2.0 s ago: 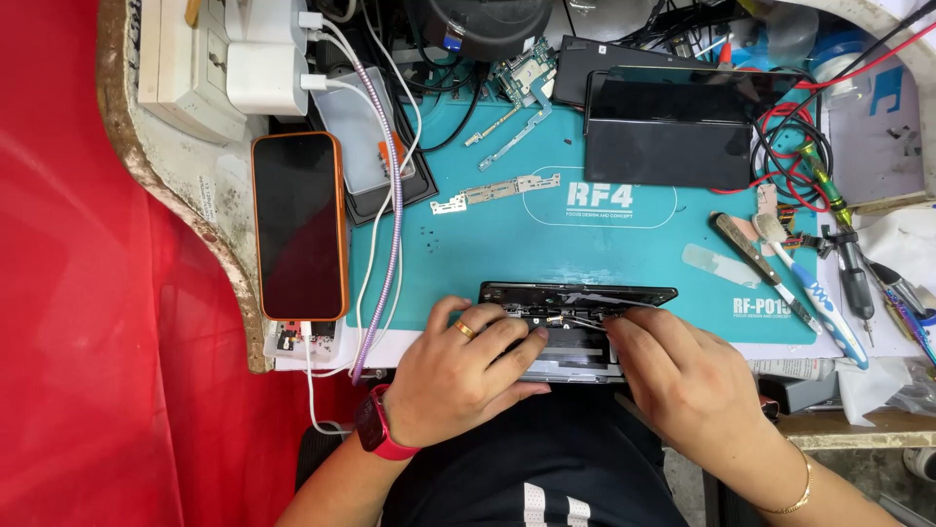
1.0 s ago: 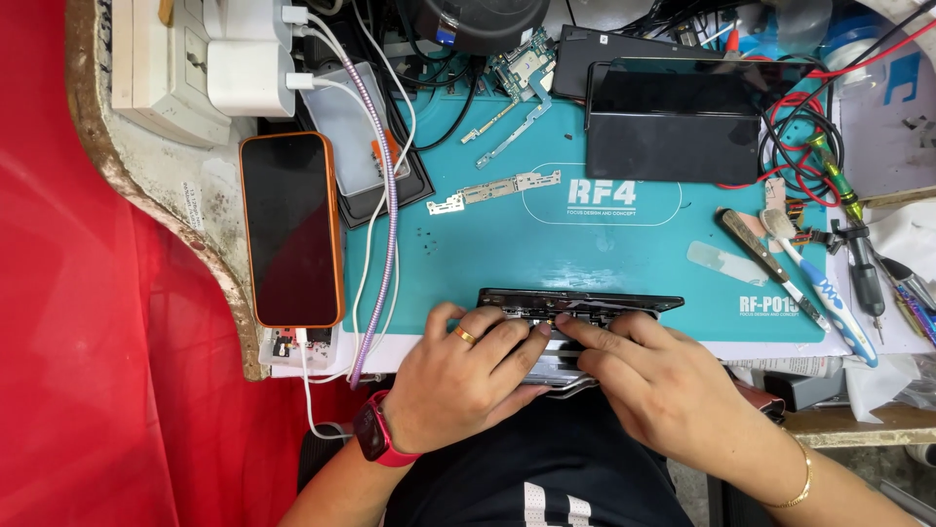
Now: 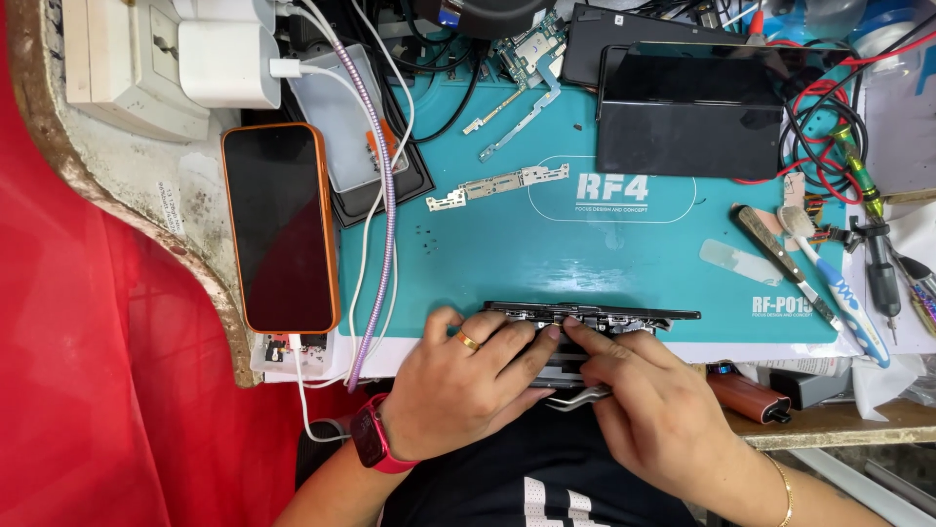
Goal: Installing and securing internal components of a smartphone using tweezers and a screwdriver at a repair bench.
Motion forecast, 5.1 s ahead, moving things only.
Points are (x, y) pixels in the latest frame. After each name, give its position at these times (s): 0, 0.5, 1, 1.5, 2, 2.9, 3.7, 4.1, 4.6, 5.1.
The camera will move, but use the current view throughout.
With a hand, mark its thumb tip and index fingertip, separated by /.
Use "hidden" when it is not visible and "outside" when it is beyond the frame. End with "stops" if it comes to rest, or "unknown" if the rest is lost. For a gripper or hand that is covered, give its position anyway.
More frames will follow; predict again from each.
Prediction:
curved metal tweezers: (591, 394) (578, 400) (645, 349) (623, 341) (620, 334) (619, 329) (625, 405) (633, 399) stops
left hand: (553, 383)/(552, 332) (555, 381)/(549, 331) (554, 377)/(559, 338) (567, 378)/(572, 338) (571, 378)/(571, 339) (572, 384)/(573, 335) stops
right hand: (610, 378)/(595, 379) (602, 378)/(590, 376) (657, 360)/(658, 337) (649, 352)/(632, 326) (648, 345)/(634, 321) (655, 341)/(629, 317) (618, 379)/(644, 386) (614, 380)/(639, 367) (616, 376)/(645, 369) (620, 375)/(635, 365)

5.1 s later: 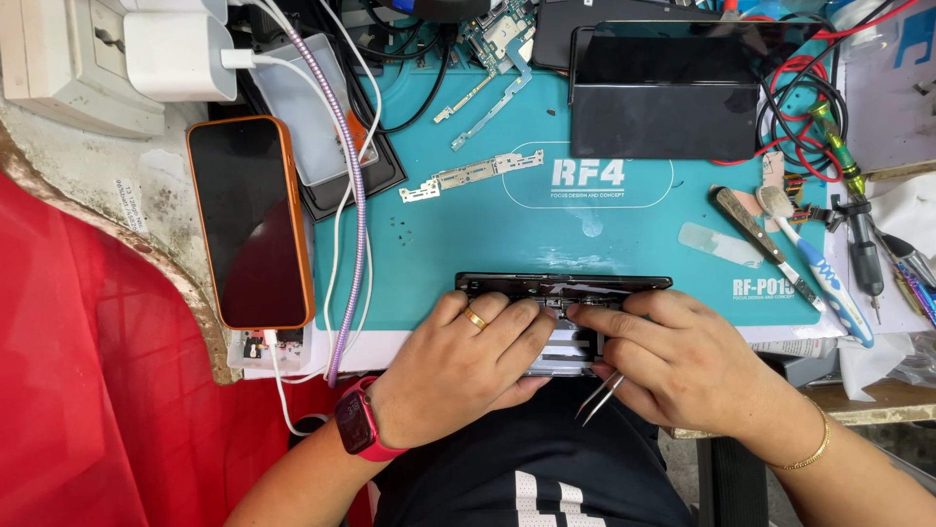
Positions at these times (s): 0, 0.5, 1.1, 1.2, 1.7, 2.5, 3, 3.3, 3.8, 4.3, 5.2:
curved metal tweezers: (610, 384) (606, 386) (611, 395) (608, 392) (599, 395) (735, 260) (735, 268) stops
long perforated metal bracket: (471, 173) (471, 173) (471, 173) (471, 173) (471, 173) (471, 173) (471, 173) (457, 173) (462, 164) (626, 225) (594, 322)
right hand: (597, 362)/(612, 352) (598, 365)/(617, 362) (598, 361)/(624, 365) (594, 359)/(619, 359) (587, 361)/(616, 367) (739, 268)/(743, 244) outside/(500, 488) (474, 179)/(461, 168) (469, 169)/(471, 171) (614, 236)/(631, 217) (621, 334)/(612, 327)

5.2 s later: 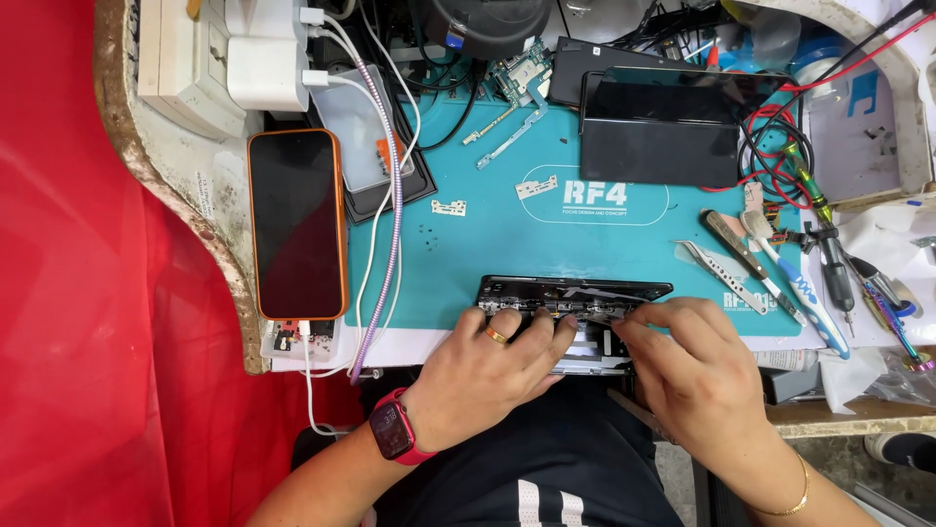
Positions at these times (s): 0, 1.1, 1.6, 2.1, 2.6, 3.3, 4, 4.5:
long perforated metal bracket: (603, 325) (561, 312) (566, 312) (564, 312) (558, 317) (555, 315) stops
left hand: (555, 373)/(567, 323) (562, 375)/(531, 352) (561, 358)/(544, 349) (569, 366)/(545, 347) (567, 371)/(530, 355) (565, 371)/(517, 360) (565, 371)/(510, 363) (565, 370)/(509, 362)
right hand: (629, 332)/(621, 324) (613, 326)/(580, 316) (615, 325)/(596, 312) (617, 320)/(600, 308) (613, 322)/(602, 310) (612, 329)/(580, 316) (606, 327)/(564, 310) (592, 334)/(561, 305)

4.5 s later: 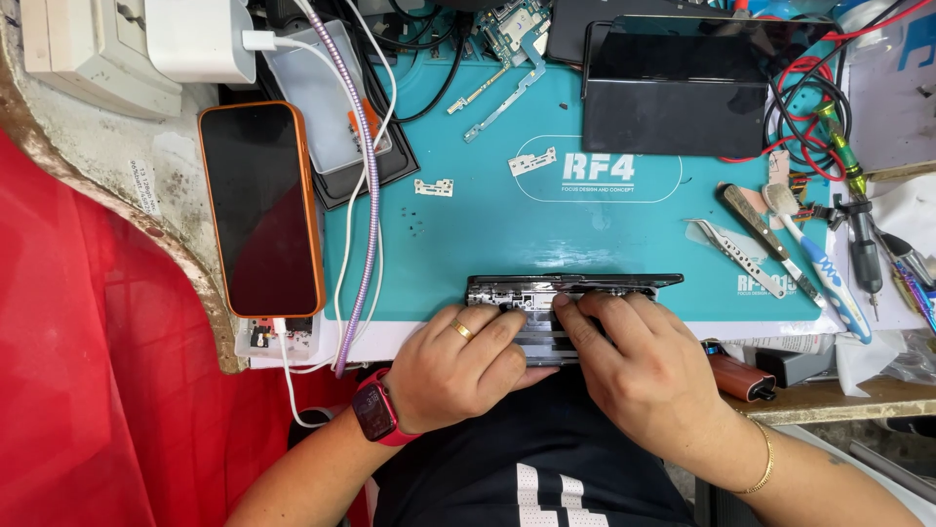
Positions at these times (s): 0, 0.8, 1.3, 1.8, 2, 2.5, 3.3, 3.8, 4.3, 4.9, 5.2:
disassembled foldable phone: (566, 316) (567, 318) (568, 315) (567, 316) (566, 318) (567, 317) (564, 318) (568, 317) (561, 325) (550, 327) (547, 325)
long perforated metal bracket: (547, 303) (561, 302) (562, 298) (560, 299) (558, 300) (558, 300) (564, 304) (568, 305) (559, 314) hidden hidden
dark gray precision screwdriver: (866, 256) (866, 256) (866, 256) (866, 256) (866, 256) (866, 256) (866, 256) (866, 256) (928, 285) (381, 195) (368, 192)
left hand: (562, 369)/(501, 360) (565, 365)/(551, 306) (567, 362)/(552, 312) (565, 365)/(550, 310) (567, 365)/(542, 317) (564, 372)/(532, 343) (563, 367)/(562, 313) (568, 373)/(560, 319) (558, 382)/(549, 325) (546, 375)/(536, 329) (544, 376)/(535, 328)
right hand: (592, 327)/(559, 296) (556, 381)/(583, 308) (574, 357)/(574, 310) (573, 358)/(568, 310) (572, 359)/(568, 310) (571, 359)/(567, 309) (831, 276)/(820, 257) (865, 289)/(887, 266) (918, 286)/(888, 255) (414, 217)/(368, 154) (401, 209)/(353, 165)

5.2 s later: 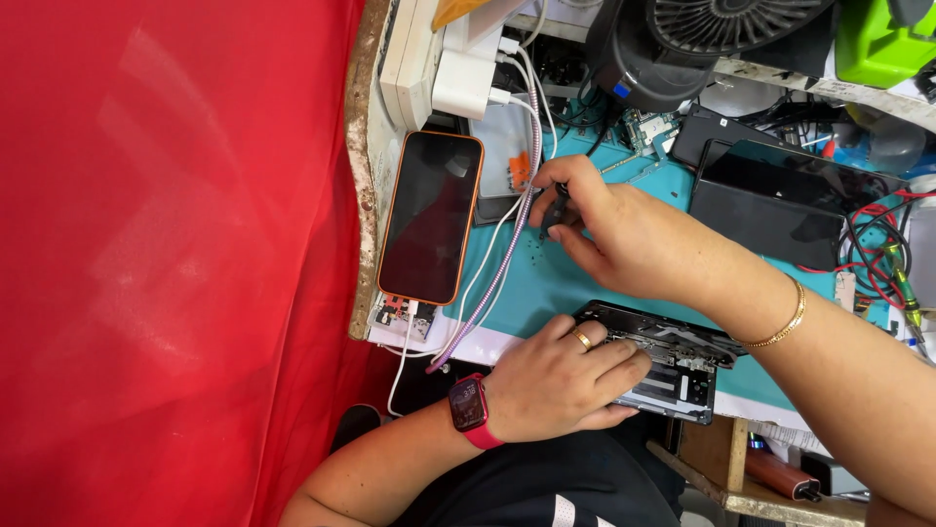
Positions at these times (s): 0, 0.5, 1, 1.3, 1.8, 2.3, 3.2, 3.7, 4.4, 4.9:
dark gray precision screwdriver: (557, 212) (581, 182) (555, 216) (552, 220) (739, 342) (740, 353) (755, 324) (583, 234) (766, 361) (758, 362)
left hand: (635, 404)/(639, 358) (632, 405)/(639, 357) (632, 404)/(639, 358) (630, 406)/(639, 358) (637, 376)/(642, 348) (644, 373)/(639, 357) (658, 413)/(636, 357) (648, 419)/(628, 357) (645, 365)/(643, 350) (652, 363)/(641, 353)
right hand: (560, 233)/(540, 192) (571, 212)/(558, 199) (541, 247)/(538, 240) (539, 245)/(529, 236) (704, 364)/(763, 315) (701, 364)/(758, 323) (724, 340)/(785, 320) (595, 235)/(602, 229) (774, 372)/(800, 355) (753, 375)/(777, 360)

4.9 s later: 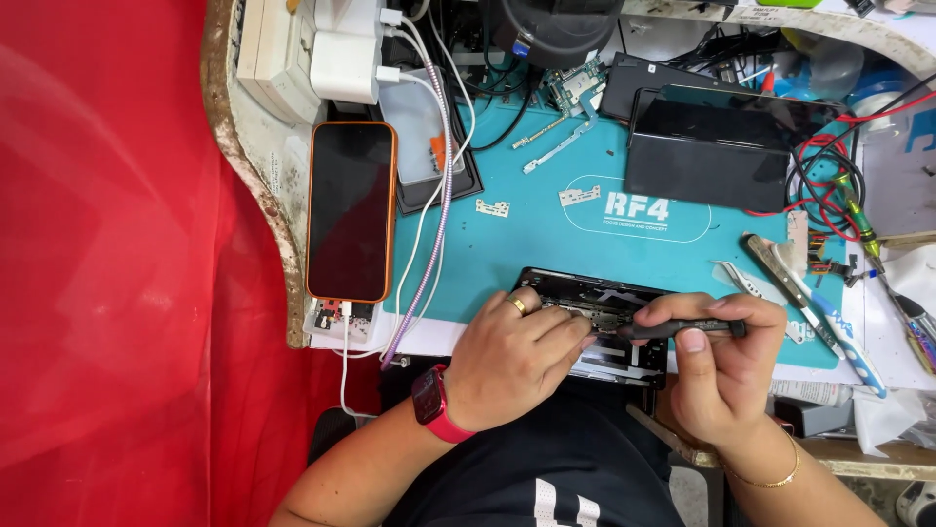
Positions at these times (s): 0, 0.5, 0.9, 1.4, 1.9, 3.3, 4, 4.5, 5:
dark gray precision screwdriver: (677, 328) (676, 330) (677, 328) (679, 325) (666, 324) (649, 297) (648, 301) (642, 302) (636, 303)
left hand: (591, 337)/(581, 327) (591, 334)/(582, 325) (589, 333)/(581, 327) (578, 331)/(586, 323) (578, 330)/(588, 322) (579, 326)/(580, 321) (552, 326)/(565, 336) (578, 346)/(571, 355) (578, 339)/(576, 345)
right hand: (691, 336)/(714, 318) (692, 338)/(716, 323) (693, 334)/(717, 321) (674, 328)/(700, 306) (667, 328)/(684, 303) (638, 305)/(625, 260) (630, 314)/(625, 269) (632, 309)/(621, 268) (630, 321)/(618, 273)

